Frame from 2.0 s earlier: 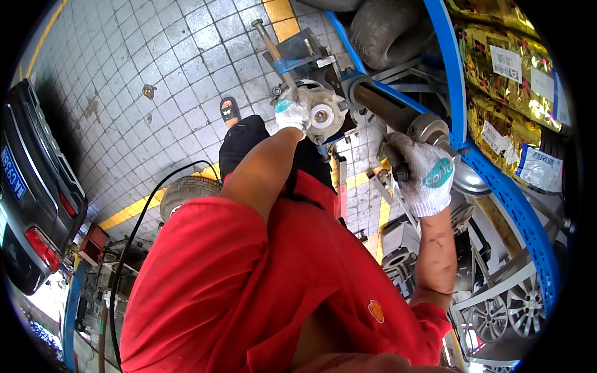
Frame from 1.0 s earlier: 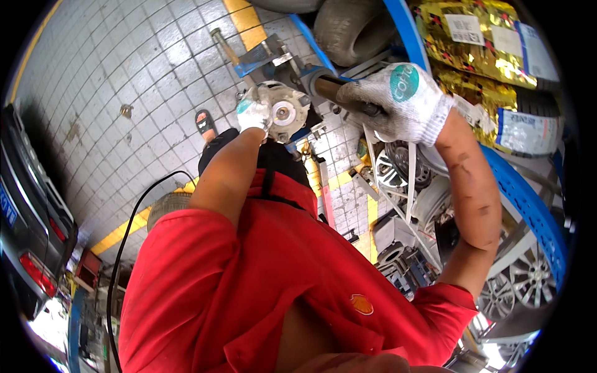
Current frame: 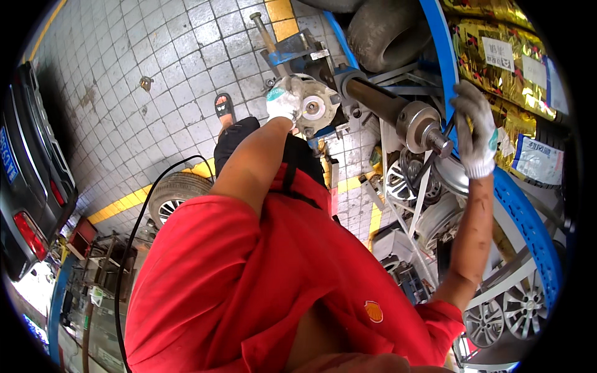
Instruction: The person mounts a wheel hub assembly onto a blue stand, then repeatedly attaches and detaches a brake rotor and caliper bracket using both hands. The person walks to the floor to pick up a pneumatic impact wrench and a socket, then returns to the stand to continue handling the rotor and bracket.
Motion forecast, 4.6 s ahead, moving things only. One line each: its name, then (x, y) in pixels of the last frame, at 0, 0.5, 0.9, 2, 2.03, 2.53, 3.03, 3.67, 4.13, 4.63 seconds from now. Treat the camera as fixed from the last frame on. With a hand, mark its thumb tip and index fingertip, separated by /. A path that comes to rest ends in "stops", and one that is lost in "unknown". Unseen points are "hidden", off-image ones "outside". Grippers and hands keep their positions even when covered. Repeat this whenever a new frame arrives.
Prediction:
black metal crank handle of spring compressor: (437, 149) (426, 156) (426, 156) (438, 152) (438, 152) (438, 152) hidden hidden hidden hidden
left hand: (298, 81)/(290, 80) (302, 81)/(297, 81) (301, 83)/(295, 83) (301, 90)/(286, 80) (295, 92)/(282, 81) (132, 156)/(136, 159) (75, 151)/(81, 151) (73, 148)/(78, 145) unknown
right hand: (459, 113)/(457, 99) (452, 153)/(450, 124) (432, 157)/(451, 140) (430, 144)/(432, 142) (430, 143)/(432, 141) (386, 162)/(410, 169) (225, 86)/(234, 83) unknown

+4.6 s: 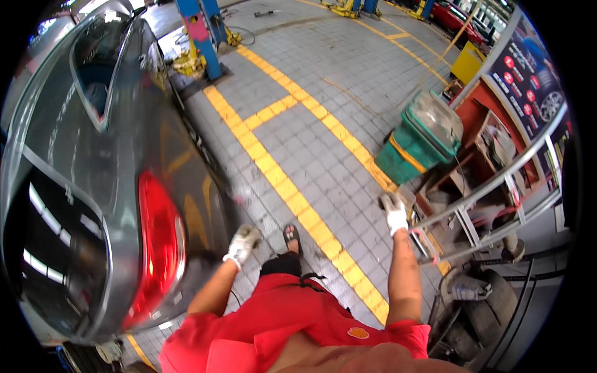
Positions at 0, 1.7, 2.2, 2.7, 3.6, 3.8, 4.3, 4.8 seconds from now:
left hand: (258, 231)/(257, 228) (255, 35)/(256, 36) outside (241, 11)/(242, 12) outside/(231, 2) stops
right hand: (383, 202)/(383, 198) outside/(313, 1) (304, 9)/(309, 11) outside outside outside (232, 7)/(234, 8) (233, 7)/(233, 8)

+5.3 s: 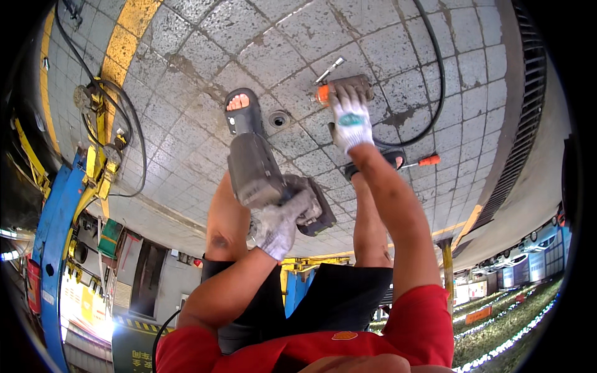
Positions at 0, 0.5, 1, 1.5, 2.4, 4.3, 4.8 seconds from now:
dark grey cordless impact wrench with socket: (271, 182) (282, 174) (341, 197) outside outside (404, 308) (404, 335)
orange pneumatic impact wrench: (343, 92) (384, 98) (395, 99) stops
left hand: (307, 199)/(301, 187) (312, 200)/(311, 206) (340, 229)/(334, 197) (328, 348)/(347, 319) (285, 363)/(296, 360) (253, 316)/(257, 317) (229, 354)/(226, 340)
right hand: (335, 117)/(332, 91) (393, 118)/(398, 93) (346, 216)/(349, 194) (372, 333)/(382, 314) outside (393, 302)/(399, 290) (396, 324)/(406, 313)

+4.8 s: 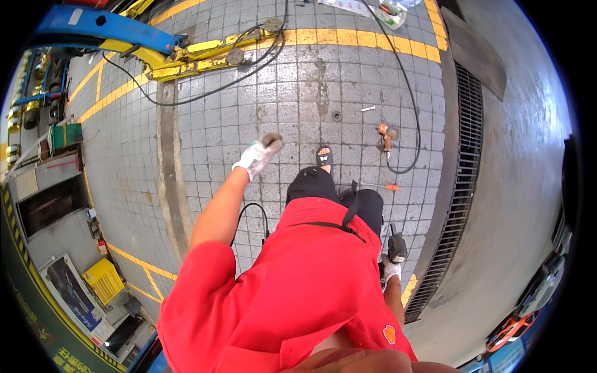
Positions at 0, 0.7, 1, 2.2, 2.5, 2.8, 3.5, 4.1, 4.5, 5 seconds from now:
dark grey cordless impact wrench with socket: (396, 250) (410, 197) (427, 170) (426, 145) (433, 151) (439, 161) (437, 143) (430, 160) (451, 138) (464, 91)
left hand: (278, 148)/(276, 144) (241, 159)/(242, 163) (275, 118)/(273, 120) (264, 127)/(261, 135) (286, 110)/(282, 116) (266, 146)/(265, 151) (271, 125)/(272, 128) (325, 48)/(319, 50) (387, 3)/(379, 3) outside
right hand: (382, 255)/(386, 254) (399, 203)/(399, 204) (419, 172)/(421, 179) (414, 147)/(416, 156) (422, 159)/(422, 159) (431, 170)/(431, 169) (426, 152)/(428, 153) (425, 157)/(424, 165) (444, 130)/(440, 136) (455, 87)/(458, 93)

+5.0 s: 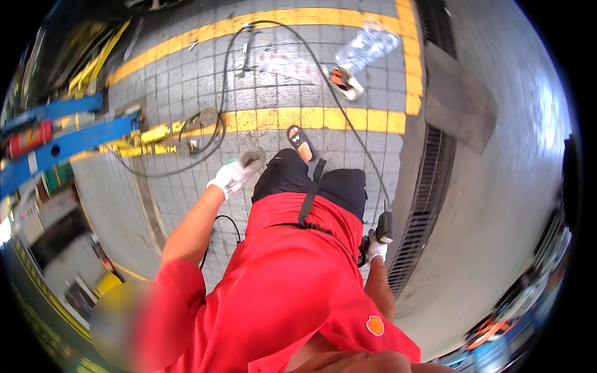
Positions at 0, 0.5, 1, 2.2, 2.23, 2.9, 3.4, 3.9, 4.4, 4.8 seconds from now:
dark grey cordless impact wrench with socket: (382, 230) (319, 110) (289, 104) (281, 158) (280, 159) (276, 162) (270, 177) (266, 200) (267, 195) (266, 190)
left hand: (261, 164)/(257, 159) (305, 100)/(307, 112) (282, 99)/(279, 110) (272, 157)/(280, 162) (272, 159)/(280, 163) (266, 167)/(273, 162) (259, 184)/(261, 176) (257, 194)/(252, 201) (253, 189)/(253, 187) (256, 189)/(252, 180)
right hand: (370, 229)/(377, 228) (327, 123)/(323, 110) (310, 110)/(300, 99) (304, 147)/(290, 143) (303, 150)/(289, 146) (287, 150)/(268, 152) (282, 160)/(262, 164) (281, 172)/(262, 175) (283, 169)/(260, 174) (276, 180)/(255, 183)

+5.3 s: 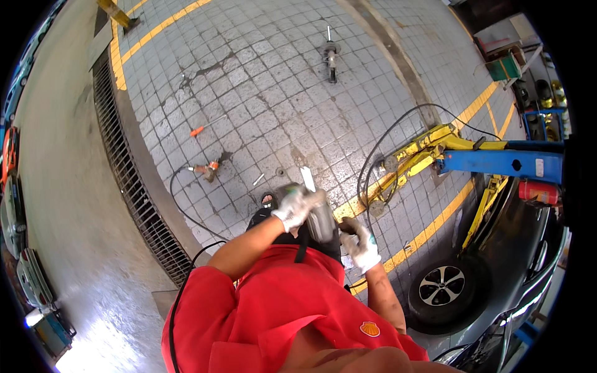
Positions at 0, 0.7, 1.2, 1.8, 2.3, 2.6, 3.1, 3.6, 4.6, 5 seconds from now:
dark grey cordless impact wrench with socket: (318, 216) (197, 155) (246, 80) (289, 13) (301, 69) (343, 93) (348, 108) (326, 105) (297, 116) (267, 163)
left hand: (315, 195)/(314, 192) (177, 138)/(192, 143) (238, 66)/(250, 75) (281, 1)/(283, 15) (283, 58)/(287, 68) (321, 86)/(328, 90) (330, 115)/(338, 115) (311, 118)/(316, 115) (292, 134)/(292, 128) (266, 179)/(265, 173)
right hand: (342, 238)/(348, 219) (392, 166)/(392, 172) (399, 116)/(398, 124) (407, 71)/(406, 74) (406, 45)/(406, 49) (390, 24)/(390, 29) (371, 18)/(373, 21) (298, 9)/(299, 12) (176, 67)/(178, 66) (169, 129)/(173, 128)

